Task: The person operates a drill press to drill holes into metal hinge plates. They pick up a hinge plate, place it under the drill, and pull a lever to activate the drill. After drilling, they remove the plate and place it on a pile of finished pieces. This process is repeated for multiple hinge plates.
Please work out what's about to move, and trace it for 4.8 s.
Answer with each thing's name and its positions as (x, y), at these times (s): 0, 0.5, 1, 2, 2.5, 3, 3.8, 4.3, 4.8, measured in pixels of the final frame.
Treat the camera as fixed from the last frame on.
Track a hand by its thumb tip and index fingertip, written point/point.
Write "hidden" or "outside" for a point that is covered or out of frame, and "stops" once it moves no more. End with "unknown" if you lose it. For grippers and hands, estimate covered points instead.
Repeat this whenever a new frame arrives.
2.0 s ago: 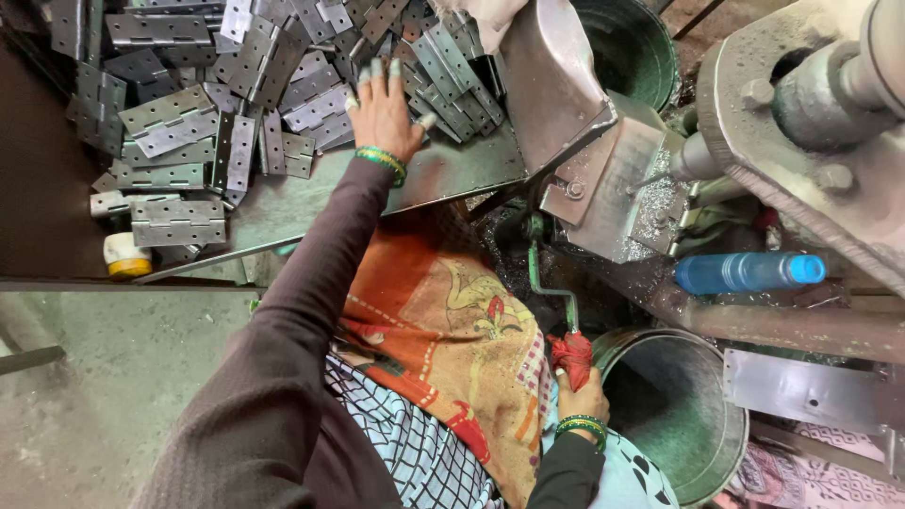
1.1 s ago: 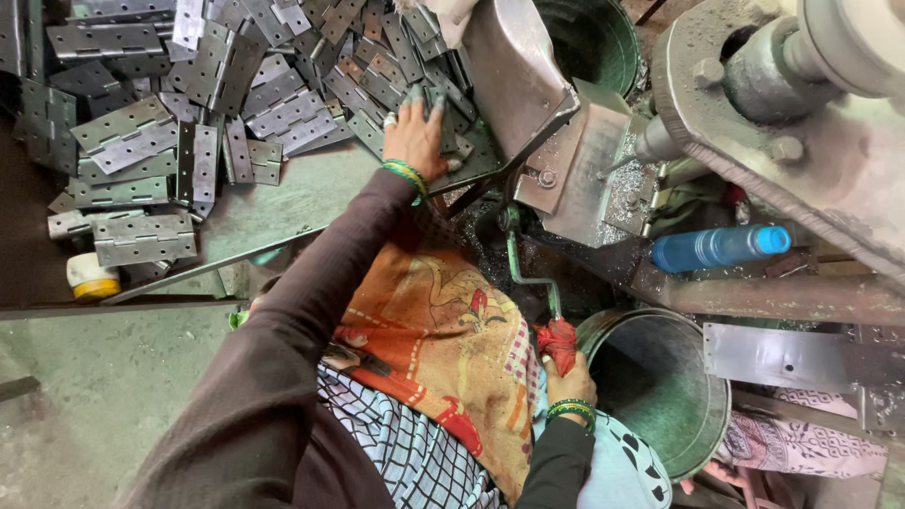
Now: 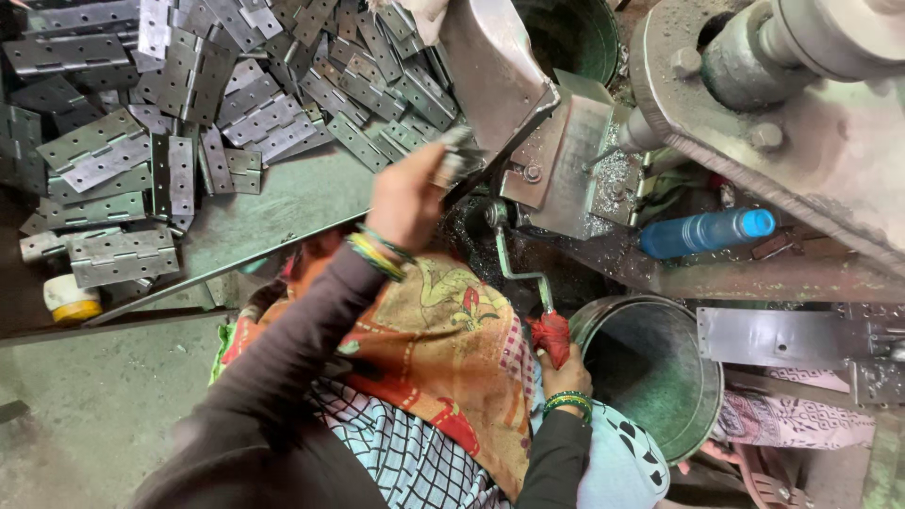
steel hinge plate with holes: (452, 156) (536, 189) (549, 189) stops
bent metal lever with red cloth-wrapped handle: (550, 328) (550, 329) (570, 328) (564, 328) (552, 329) (551, 329) (551, 331) (550, 330) (572, 327)
left hand: (450, 168)/(453, 136) (558, 237)/(565, 194) (568, 239)/(567, 186) (567, 227)/(569, 183) (562, 234)/(567, 189) (564, 227)/(569, 186) (566, 223)/(569, 189) (560, 230)/(565, 193) (560, 233)/(564, 197)
right hand: (540, 352)/(564, 347) (540, 355)/(562, 350) (560, 349)/(587, 350) (552, 344)/(585, 344) (538, 343)/(570, 340) (537, 347)/(570, 342) (541, 348)/(573, 342) (540, 347)/(571, 342) (559, 349)/(593, 346)

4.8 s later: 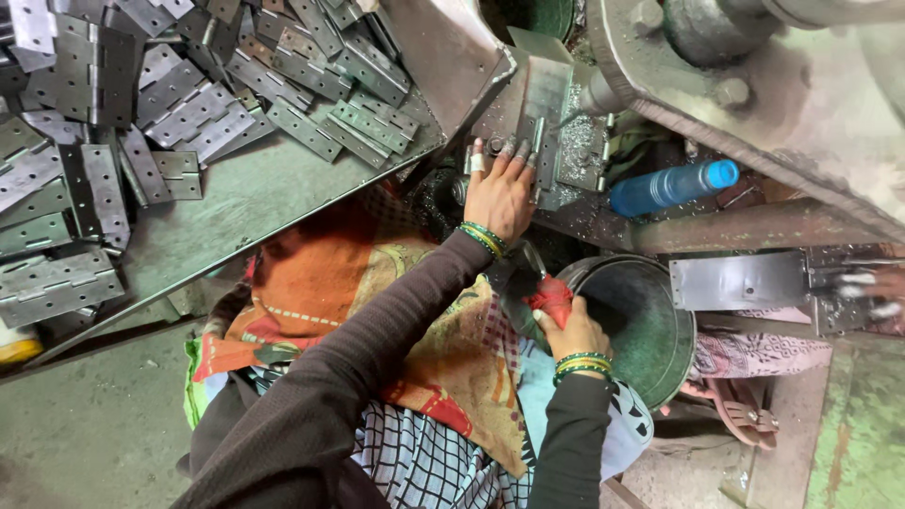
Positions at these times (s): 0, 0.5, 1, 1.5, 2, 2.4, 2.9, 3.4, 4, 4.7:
steel hinge plate with holes: (518, 156) (517, 157) (521, 155) (519, 157) (521, 154) (518, 153) (520, 152) (528, 142) stops
bent metal lever with red cloth-wrapped handle: (550, 293) (550, 293) (531, 298) (531, 299) (544, 295) (536, 296) (526, 296) (542, 295) (546, 295) (551, 293)
left hand: (530, 202)/(530, 165) (525, 196)/(531, 161) (539, 193)/(533, 151) (529, 194)/(529, 159) (530, 193)/(529, 154) (525, 191)/(527, 154) (525, 193)/(527, 159) (529, 177)/(532, 147) (532, 181)/(532, 149) (535, 175)/(537, 143)
right hand: (539, 317)/(572, 309) (538, 319)/(570, 311) (521, 319)/(551, 307) (522, 319)/(553, 309) (535, 319)/(564, 312) (528, 321)/(554, 313) (517, 320)/(543, 311) (531, 318)/(562, 309) stops

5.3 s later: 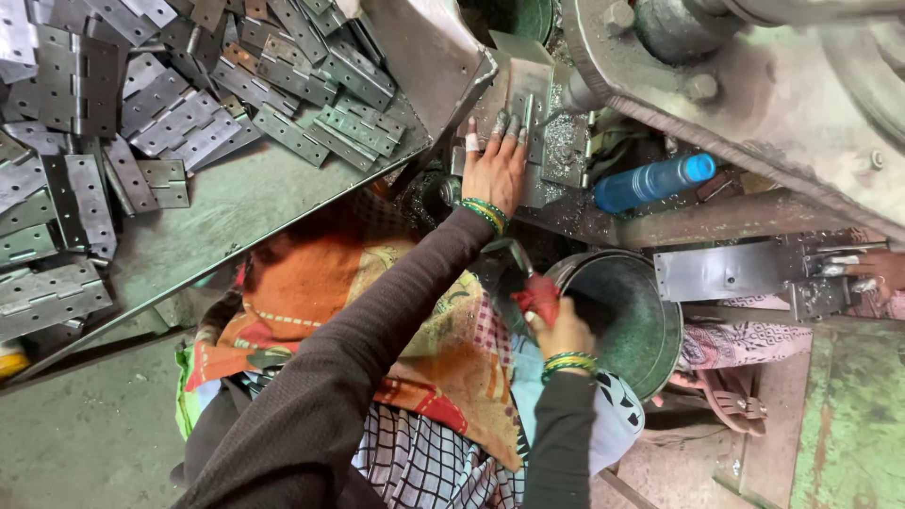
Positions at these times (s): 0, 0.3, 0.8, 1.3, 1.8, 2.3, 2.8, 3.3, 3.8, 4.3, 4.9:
bent metal lever with red cloth-wrapped handle: (537, 291) (536, 291) (524, 294) (519, 295) (539, 288) (538, 292) (523, 297) (519, 298) (540, 288) (535, 292) (534, 292)
left hand: (517, 163)/(521, 136) (515, 162)/(520, 134) (504, 156)/(514, 129) (501, 153)/(507, 126) (507, 156)/(509, 130) (507, 158)/(513, 132) (514, 153)/(516, 121) (513, 160)/(513, 130) (511, 163)/(513, 134) (510, 167)/(514, 131) (508, 149)/(514, 120)
right hand: (529, 316)/(557, 308) (529, 312)/(556, 307) (512, 314)/(541, 305) (512, 312)/(546, 301) (530, 313)/(560, 308) (526, 315)/(555, 310) (516, 314)/(544, 307) (509, 318)/(538, 312) (530, 311)/(560, 307) (528, 319)/(554, 317) (527, 318)/(553, 309)

